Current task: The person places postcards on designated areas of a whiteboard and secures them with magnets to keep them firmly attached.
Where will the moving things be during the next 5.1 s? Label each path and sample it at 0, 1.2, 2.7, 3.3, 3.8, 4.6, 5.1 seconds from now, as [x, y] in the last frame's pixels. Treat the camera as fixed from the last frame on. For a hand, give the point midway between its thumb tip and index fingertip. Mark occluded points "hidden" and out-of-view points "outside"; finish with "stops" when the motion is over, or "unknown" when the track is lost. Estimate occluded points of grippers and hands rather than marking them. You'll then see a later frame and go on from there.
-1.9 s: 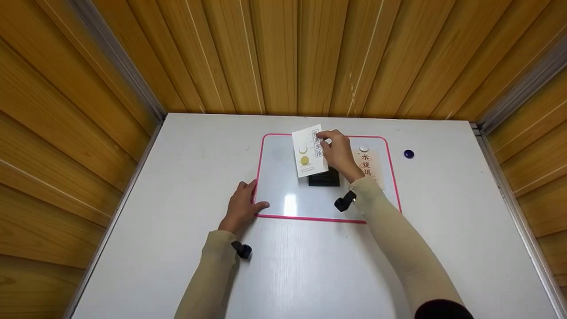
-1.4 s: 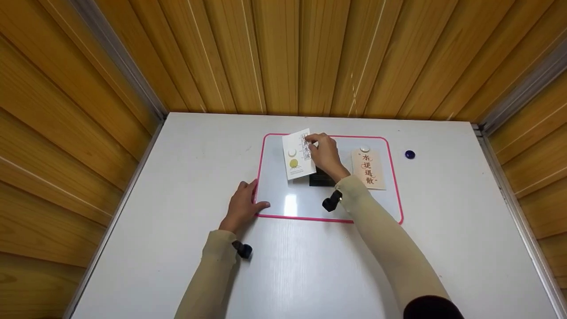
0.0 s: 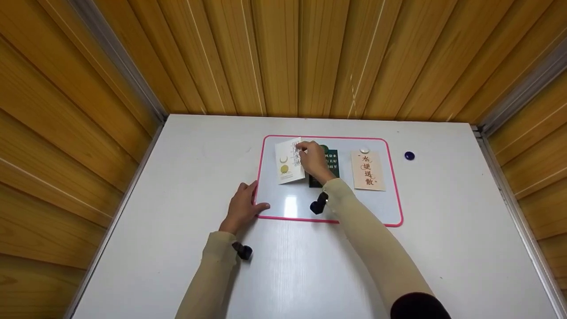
right hand: [302, 151] [298, 159] [294, 170] [295, 172] [295, 170] [297, 164] [299, 161]

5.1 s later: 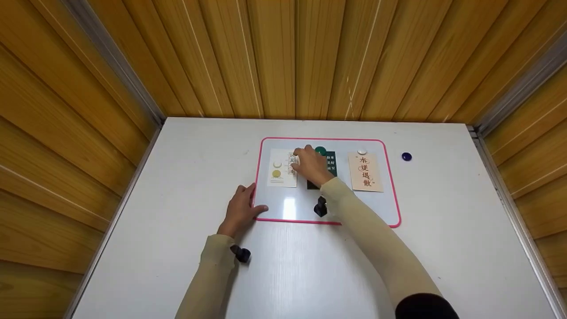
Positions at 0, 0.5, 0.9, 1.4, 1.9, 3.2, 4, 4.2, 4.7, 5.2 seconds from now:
right hand: [297, 163] [293, 163] [297, 160] [308, 156] [325, 149] [379, 143] [396, 149] [397, 151] [403, 157] [409, 159]

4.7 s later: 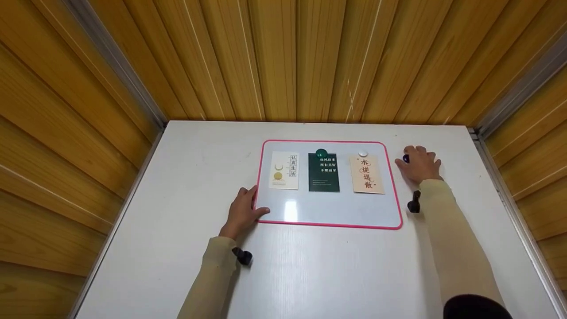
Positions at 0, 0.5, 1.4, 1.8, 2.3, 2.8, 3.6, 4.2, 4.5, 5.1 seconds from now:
round dark blue magnet: [407, 159] [408, 159] [407, 158] [407, 158] [407, 159] [407, 157] [400, 151] [390, 144] [383, 142] [371, 138]
right hand: [404, 159] [410, 161] [413, 163] [413, 163] [412, 163] [411, 161] [405, 156] [393, 148] [388, 146] [375, 142]

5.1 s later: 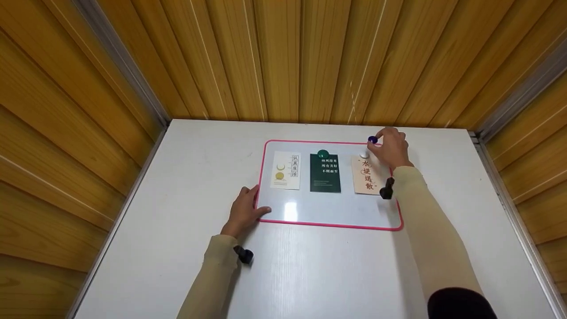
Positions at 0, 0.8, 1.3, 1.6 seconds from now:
round dark blue magnet: [373, 139] [355, 135] [345, 134] [339, 134]
right hand: [376, 144] [360, 140] [350, 138] [343, 139]

